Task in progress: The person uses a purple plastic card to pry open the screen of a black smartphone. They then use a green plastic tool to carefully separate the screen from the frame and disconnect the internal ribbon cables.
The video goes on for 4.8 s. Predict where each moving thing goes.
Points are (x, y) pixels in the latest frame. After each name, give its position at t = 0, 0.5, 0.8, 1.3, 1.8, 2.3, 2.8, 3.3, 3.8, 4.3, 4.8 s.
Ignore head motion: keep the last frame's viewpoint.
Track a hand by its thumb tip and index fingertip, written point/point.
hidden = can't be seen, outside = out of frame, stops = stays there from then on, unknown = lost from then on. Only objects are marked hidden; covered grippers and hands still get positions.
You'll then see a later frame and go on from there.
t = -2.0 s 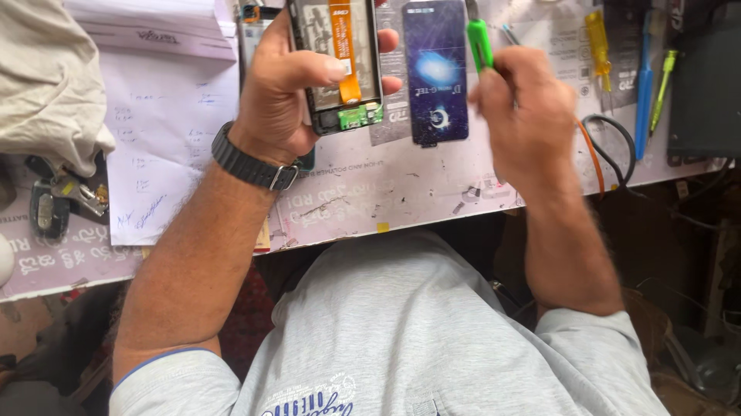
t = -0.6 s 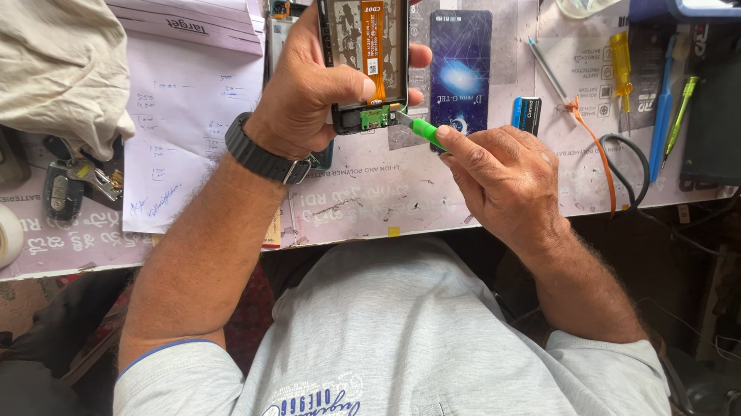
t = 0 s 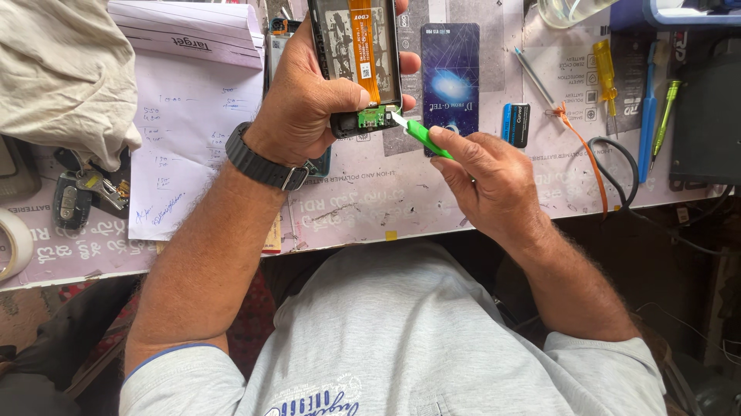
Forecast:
black opened smartphone: (359, 58) (356, 56) (356, 58) (363, 64) (366, 64) (356, 65) (362, 70) (359, 74) (354, 71) (354, 71) (346, 69)
green utility knife: (431, 141) (428, 138) (422, 136) (431, 127) (474, 91) (449, 92) (388, 136) (382, 145) (396, 185) (407, 187) (471, 122)
left hand: (360, 101)/(375, 6) (378, 102)/(374, 7) (378, 104)/(376, 13) (374, 110)/(382, 23) (377, 103)/(388, 7) (372, 87)/(376, 14) (317, 28)/(379, 23) (309, 32)/(380, 16) (309, 25)/(369, 10) (302, 23)/(372, 12) (276, 21)/(366, 17)
right hand: (431, 162)/(433, 129) (430, 159)/(432, 129) (430, 155)/(430, 130) (436, 148)/(439, 127) (424, 128)/(440, 108) (402, 121)/(422, 107) (370, 145)/(365, 114) (371, 146)/(370, 121) (377, 147)/(386, 136) (396, 153)/(405, 141) (466, 133)/(476, 126)

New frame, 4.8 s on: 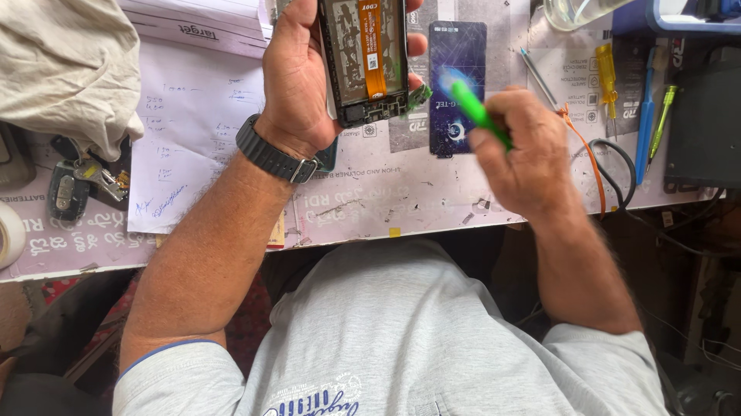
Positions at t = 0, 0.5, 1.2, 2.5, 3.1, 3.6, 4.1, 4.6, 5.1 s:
black opened smartphone: (365, 49) (372, 55) (394, 28) (372, 55) (372, 61) (378, 65) (403, 64) (438, 69) (447, 77)
green utility knife: (477, 112) (475, 111) hidden hidden (504, 119) stops
left hand: outside (308, 6)/outside (339, 3)/(414, 3) (316, 6)/(394, 7) (326, 11)/(377, 17) (338, 21)/(368, 15) (401, 74)/(407, 18) (433, 114)/(437, 20) (438, 102)/(430, 44)
right hand: (474, 121)/(484, 115) (438, 138)/(465, 101) (417, 49)/outside (387, 115)/(402, 102) (379, 117)/(391, 114) (419, 155)/(428, 77) (408, 126)/(432, 32) (452, 89)/outside unknown

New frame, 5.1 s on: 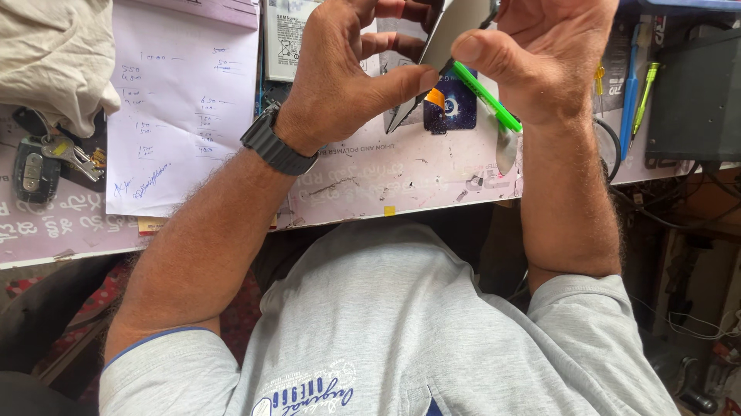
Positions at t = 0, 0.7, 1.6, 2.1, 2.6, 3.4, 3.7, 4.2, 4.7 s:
black opened smartphone: (446, 52) (457, 7) (469, 28) (443, 76) (454, 70) (443, 66) (431, 60) (429, 75) (417, 78)
white backlight sheet: hidden hidden hidden hidden hidden hidden hidden (503, 37) (477, 22)
left hand: (436, 79)/(429, 15) (441, 87)/outside (484, 95)/outside (413, 32)/(466, 47) (409, 32)/(457, 56) (381, 28)/(426, 61) (374, 16)/(411, 47) (389, 35)/(435, 60) (391, 24)/(441, 72)

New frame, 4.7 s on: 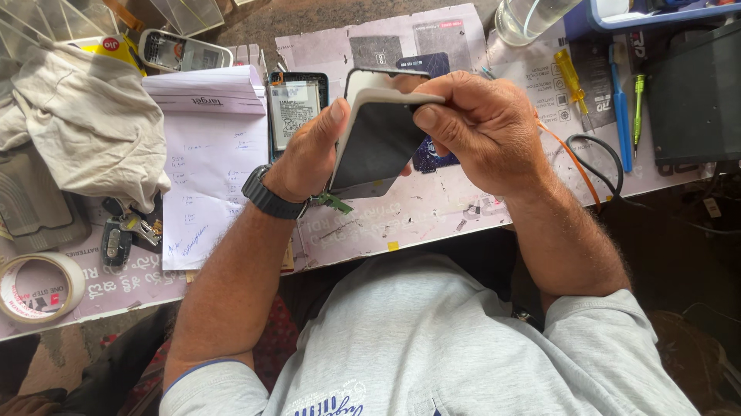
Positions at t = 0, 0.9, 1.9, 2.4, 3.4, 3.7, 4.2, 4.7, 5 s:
black opened smartphone: (376, 136) (370, 133) (364, 134) (336, 133) (367, 136) (367, 136) (375, 136) (379, 151) (382, 152)
green utility knife: (465, 132) (465, 132) (465, 132) (495, 122) (481, 157) (475, 158) (510, 135) (534, 118) (530, 117)
white backlight sheet: (388, 97) (382, 97) (520, 126) (608, 145) stops
left hand: (339, 107)/(405, 126) (337, 118)/(393, 130) (327, 131)/(385, 103) (301, 79)/(387, 109) (370, 139)/(383, 100) (373, 148)/(377, 111) (375, 138)/(397, 114) (368, 149)/(384, 131) (362, 152)/(376, 132)
right hand: (420, 118)/(410, 105) (409, 118)/(405, 113) (477, 135)/(493, 109) (490, 115)/(483, 88) (446, 119)/(444, 95) (438, 120)/(449, 100) (461, 123)/(473, 94) (465, 132)/(472, 100) (463, 129)/(466, 99)

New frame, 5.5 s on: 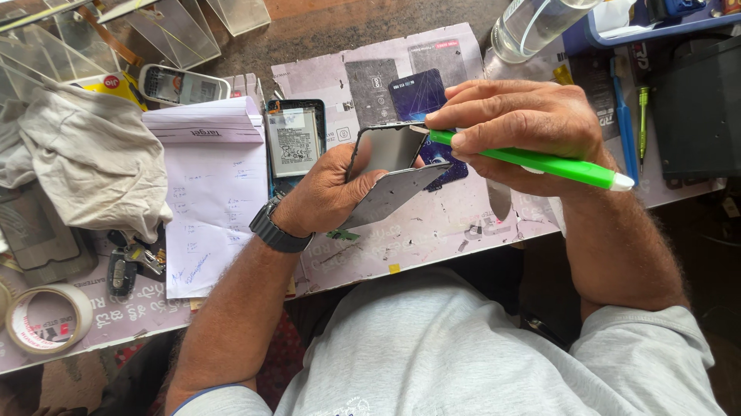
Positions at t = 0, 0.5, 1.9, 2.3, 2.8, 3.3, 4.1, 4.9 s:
green utility knife: (530, 159) (532, 142) (507, 148) (508, 153) (518, 166) (508, 188) (490, 182) (489, 166)
left hand: (383, 176)/(401, 166) (390, 182)/(409, 170) (376, 172)/(400, 163) (376, 187)/(400, 175) (376, 189)/(398, 177) (377, 192)/(406, 151) (382, 187)/(403, 144) (386, 185)/(399, 122)
right hand: (456, 163)/(456, 142) (459, 151)/(464, 134) (436, 153)/(442, 133) (442, 158)/(451, 134) (452, 161)/(456, 146) (449, 189)/(439, 159) (440, 180)/(431, 156) (430, 152)/(429, 139)

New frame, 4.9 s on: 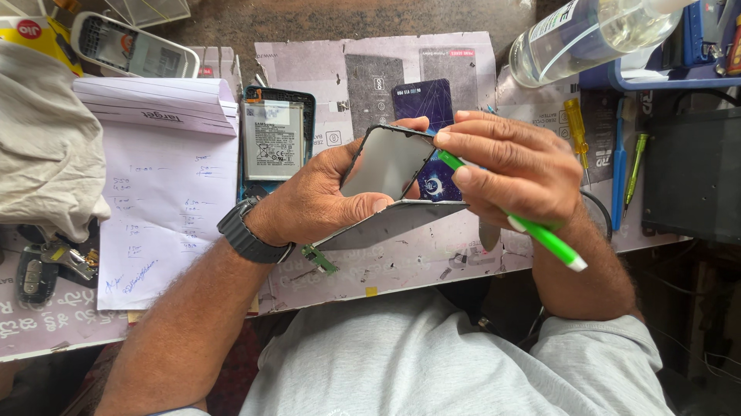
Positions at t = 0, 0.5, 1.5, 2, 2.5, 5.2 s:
black opened smartphone: (386, 187) (386, 189) (388, 190) (393, 199) (395, 198) (339, 188)
green utility knife: (519, 217) (521, 211) (500, 212) (538, 203) (523, 198) (499, 203)
left hand: (391, 208)/(413, 127) (389, 206)/(414, 133) (384, 204)/(407, 171) (394, 215)/(422, 147) (399, 214)/(422, 146) (284, 150)/(356, 132)
right hand: (448, 177)/(455, 167) (448, 177)/(459, 171) (449, 200)/(450, 180) (467, 192)/(476, 175) (452, 188)/(464, 168) (387, 188)/(414, 139)

